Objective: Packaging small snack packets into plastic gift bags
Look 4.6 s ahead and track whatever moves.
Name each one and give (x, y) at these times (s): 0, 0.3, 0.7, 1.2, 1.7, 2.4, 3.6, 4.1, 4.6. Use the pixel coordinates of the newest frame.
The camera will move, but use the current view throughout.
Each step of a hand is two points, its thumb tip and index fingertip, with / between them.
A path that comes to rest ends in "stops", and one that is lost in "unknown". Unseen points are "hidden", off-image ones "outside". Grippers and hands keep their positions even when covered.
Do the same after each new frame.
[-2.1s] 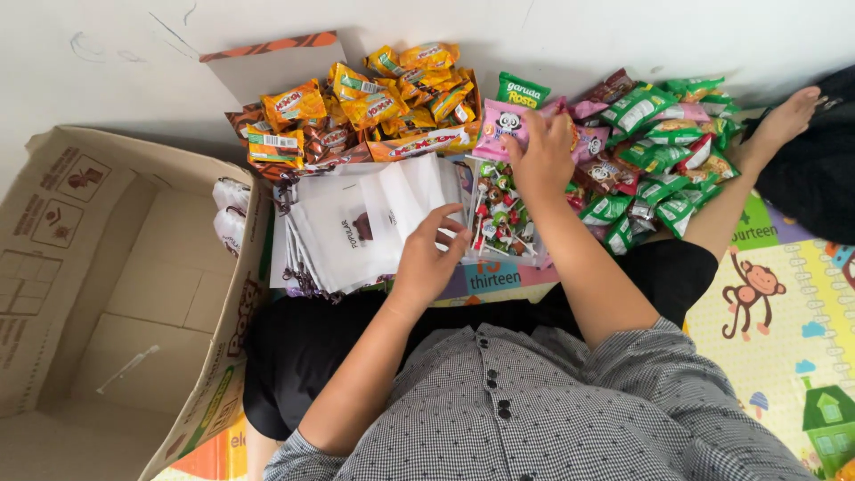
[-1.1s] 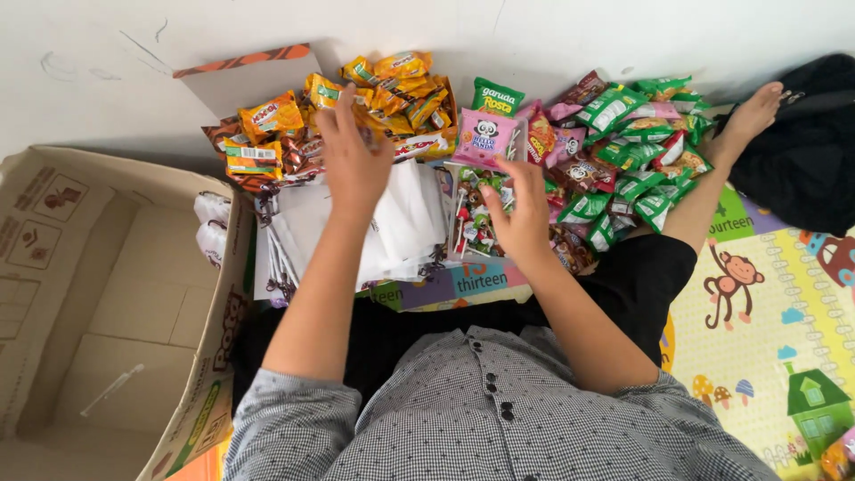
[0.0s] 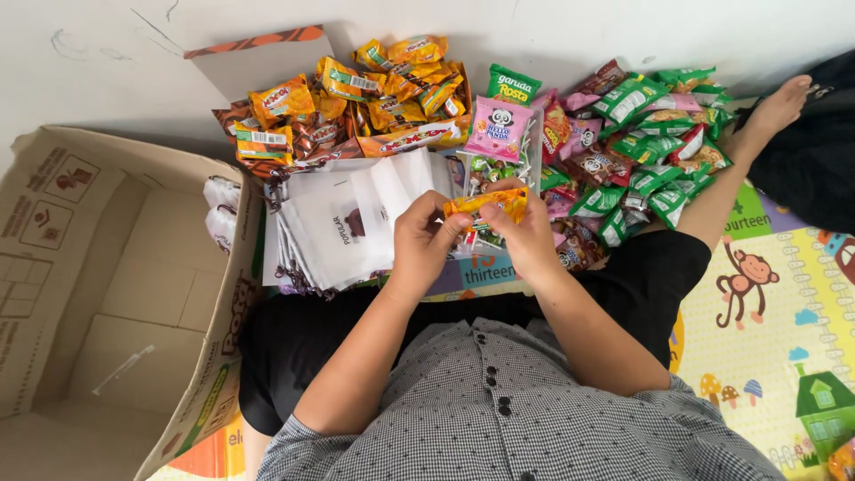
orange snack packet: (486, 203) (483, 215) (482, 221) (483, 216) (473, 210) (499, 183) (502, 159) stops
left hand: (467, 215)/(452, 215) (451, 204)/(450, 226) (445, 203)/(455, 220) (449, 205)/(456, 215) (453, 210)/(453, 207) (481, 224)/(458, 191) (422, 207)/(402, 208) (392, 195)/(381, 199) (296, 223)/(278, 217)
right hand: (482, 204)/(485, 195) (494, 196)/(491, 216) (514, 197)/(506, 231) (470, 218)/(476, 211) (481, 207)/(485, 207) (500, 182)/(506, 172) (498, 149)/(523, 138) (507, 155)/(520, 149) (502, 169)/(509, 162)

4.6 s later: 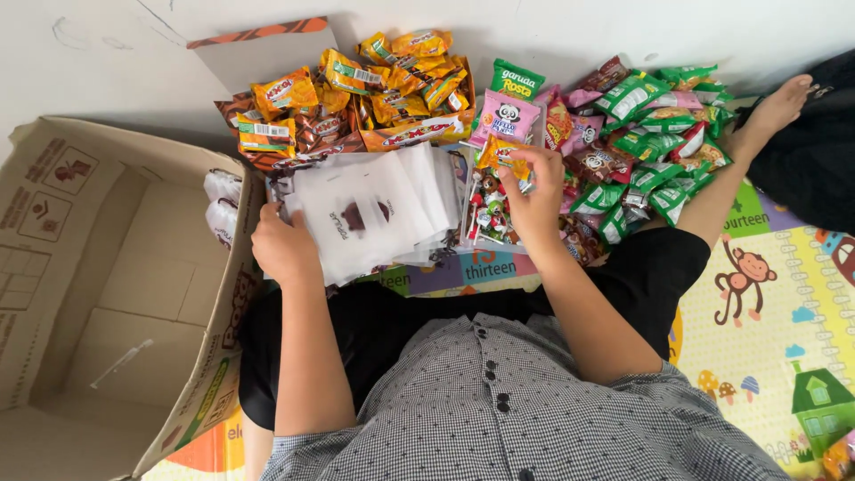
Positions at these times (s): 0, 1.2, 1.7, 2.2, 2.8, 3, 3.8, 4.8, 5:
frosted drawstring gift bag with bear print: (361, 214) (420, 202) (430, 201) (425, 176) (442, 192) (417, 188) (443, 190) (414, 169) (396, 181)
left hand: (297, 219)/(279, 213) (442, 211)/(409, 166) (429, 214)/(398, 170) (421, 208)/(438, 183) (426, 219)/(433, 183) (467, 243)/(480, 215) (370, 200)/(379, 210) (433, 191)/(442, 195) (410, 190)/(417, 185)
right hand: (504, 165)/(511, 159) (452, 222)/(446, 208) (476, 208)/(468, 185) (465, 198)/(458, 208) (450, 229)/(445, 210) (470, 182)/(471, 165) (525, 173)/(515, 173) (451, 189)/(452, 184) (491, 110)/(486, 123)

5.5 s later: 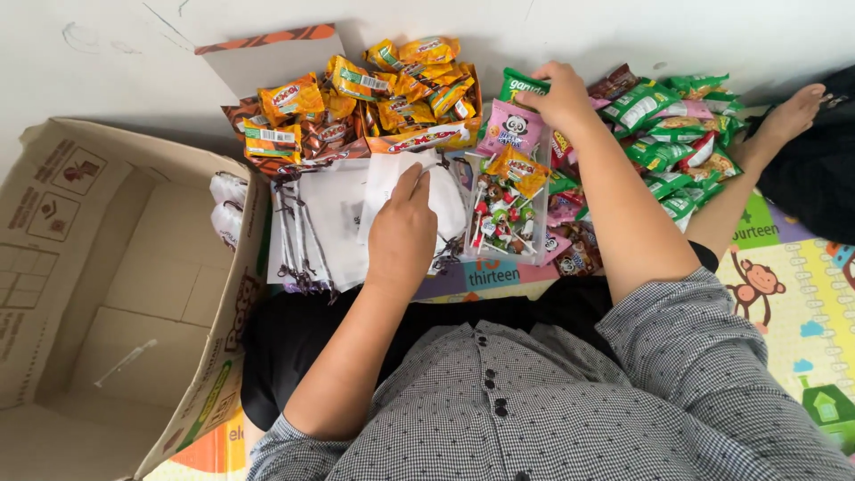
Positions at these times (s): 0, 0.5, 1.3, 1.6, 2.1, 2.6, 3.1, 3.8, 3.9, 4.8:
green Garuda Rosta packet: (524, 91) (540, 93) (480, 208) (437, 216) (410, 227) (435, 207) (439, 219) (435, 213) (430, 221) (374, 211)
frosted drawstring gift bag with bear print: (407, 196) (411, 197) (412, 197) (416, 201) (425, 214) (457, 206) (473, 210) (477, 204) (474, 208) (400, 184)
left hand: (416, 209)/(424, 175) (422, 210)/(428, 171) (451, 221)/(451, 178) (470, 239)/(479, 202) (495, 261)/(510, 224) (373, 175)/(375, 164) (403, 186)/(409, 183) (409, 193)/(417, 192) (424, 201)/(420, 193) (391, 208)/(378, 195)
right hand: (518, 94)/(531, 79) (531, 105)/(538, 85) (466, 211)/(477, 190) (465, 226)/(462, 202) (471, 233)/(466, 223) (508, 243)/(502, 231) (521, 269)/(514, 256) (486, 227)/(476, 211) (483, 224)/(472, 206) (523, 149)/(539, 107)

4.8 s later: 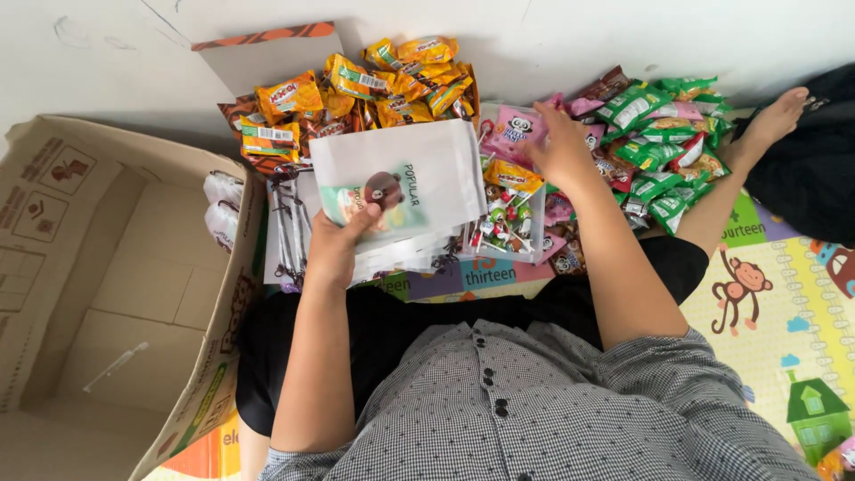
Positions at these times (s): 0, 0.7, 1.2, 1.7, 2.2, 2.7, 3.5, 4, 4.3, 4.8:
green Garuda Rosta packet: (373, 207) (402, 215) (399, 216) (418, 219) (422, 229) (417, 230) (414, 241) (436, 266) (449, 280) (467, 278)
pink Hello Panda packet: (516, 132) (567, 126) (559, 153) (508, 191) (487, 207) (462, 207) (453, 213) (446, 215) (453, 221) (450, 226)
frosted drawstring gift bag with bear print: (398, 180) (431, 189) (427, 185) (455, 196) (472, 206) (470, 205) (476, 213) (479, 220) (486, 226) (489, 242)
left hand: (390, 204)/(376, 191) (403, 216)/(400, 200) (391, 200)/(390, 192) (427, 225)/(411, 204) (445, 245)/(429, 217) (457, 257)/(433, 213) (471, 272)/(454, 228) (468, 269)/(442, 219) stops
right hand: (519, 147)/(534, 105) (577, 127)/(590, 96) (573, 156)/(584, 128) (554, 179)/(525, 166) (510, 233)/(503, 200) (511, 234)/(508, 214) (504, 249)/(490, 225) (502, 265)/(489, 238) (504, 261)/(493, 234) (502, 269)/(486, 221)

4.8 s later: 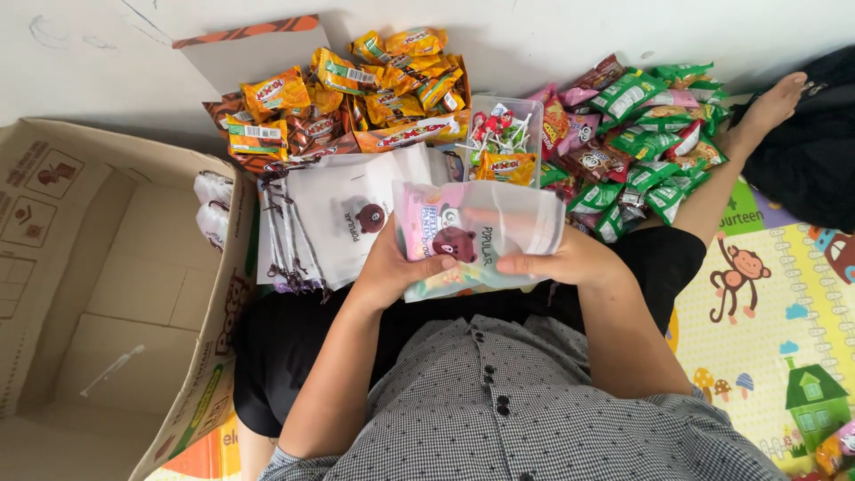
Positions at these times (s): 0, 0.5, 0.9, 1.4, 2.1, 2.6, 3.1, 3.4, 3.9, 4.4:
green Garuda Rosta packet: (457, 274) (456, 275) (456, 265) (470, 237) (440, 192) (447, 187) (463, 162) (463, 166) (459, 179) (463, 169)
pink Hello Panda packet: (437, 222) (438, 223) (438, 214) (427, 206) (486, 235) (504, 222) (513, 209) (513, 211) (501, 221) (507, 209)
frosted drawstring gift bag with bear print: (478, 237) (476, 236) (480, 223) (468, 198) (478, 178) (487, 167) (509, 152) (509, 156) (503, 167) (504, 159)
left hand: (461, 270)/(437, 214) (458, 269)/(433, 215) (454, 257)/(427, 202) (449, 242)/(425, 217) (436, 238)/(450, 230) (429, 235)/(408, 181) (441, 217)/(436, 222) (444, 221)/(449, 231) (401, 201)/(408, 207) (450, 228)/(442, 223)
right hand: (491, 264)/(474, 216) (496, 243)/(489, 232) (518, 212)/(507, 212) (545, 174)/(551, 157) (483, 226)/(482, 201) (489, 220)/(503, 197) (498, 203)/(507, 182) (494, 213)/(511, 191) (485, 225)/(494, 210) (484, 219)/(500, 196)

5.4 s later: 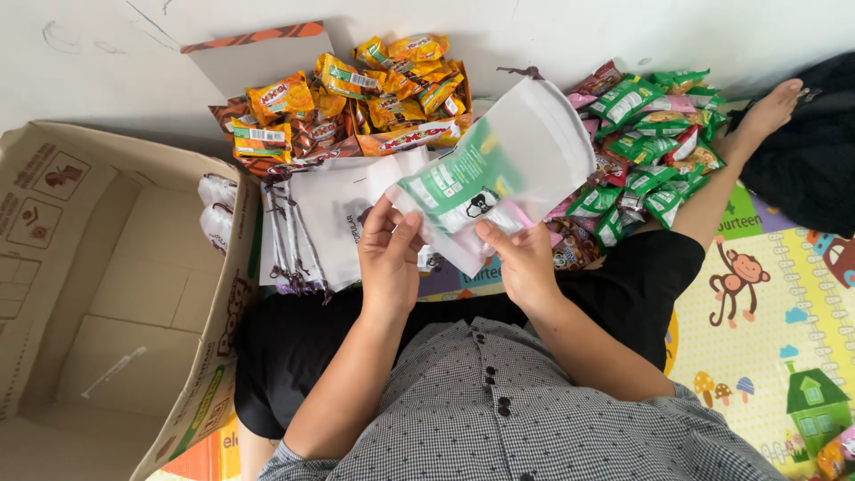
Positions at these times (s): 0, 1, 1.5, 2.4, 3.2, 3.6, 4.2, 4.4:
orange snack packet: hidden (507, 165) hidden hidden (498, 171) (513, 171) (523, 209) (506, 220)
green Garuda Rosta packet: (461, 179) (482, 286) (474, 219) (443, 190) (361, 201) (372, 200) (403, 210) (416, 211)
pink Hello Panda packet: (498, 223) (468, 225) (415, 211) (475, 245) (396, 257) (400, 260) (423, 267) (426, 269)
frosted drawstring gift bag with bear print: (494, 172) (519, 245) (462, 183) (475, 186) (398, 201) (408, 207) (438, 221) (442, 227)
left hand: (411, 216)/(397, 190) (466, 253)/(470, 227) (451, 233)/(420, 207) (434, 245)/(457, 235) (366, 211)/(360, 212) (377, 212)/(364, 213) (413, 228)/(400, 218) (426, 234)/(411, 224)
right hand: (480, 237)/(492, 217) (531, 226)/(508, 211) (473, 234)/(475, 208) (473, 229)/(486, 207) (489, 187)/(497, 167) (504, 185)/(528, 174) (529, 200)/(522, 188) (494, 227)/(508, 189)

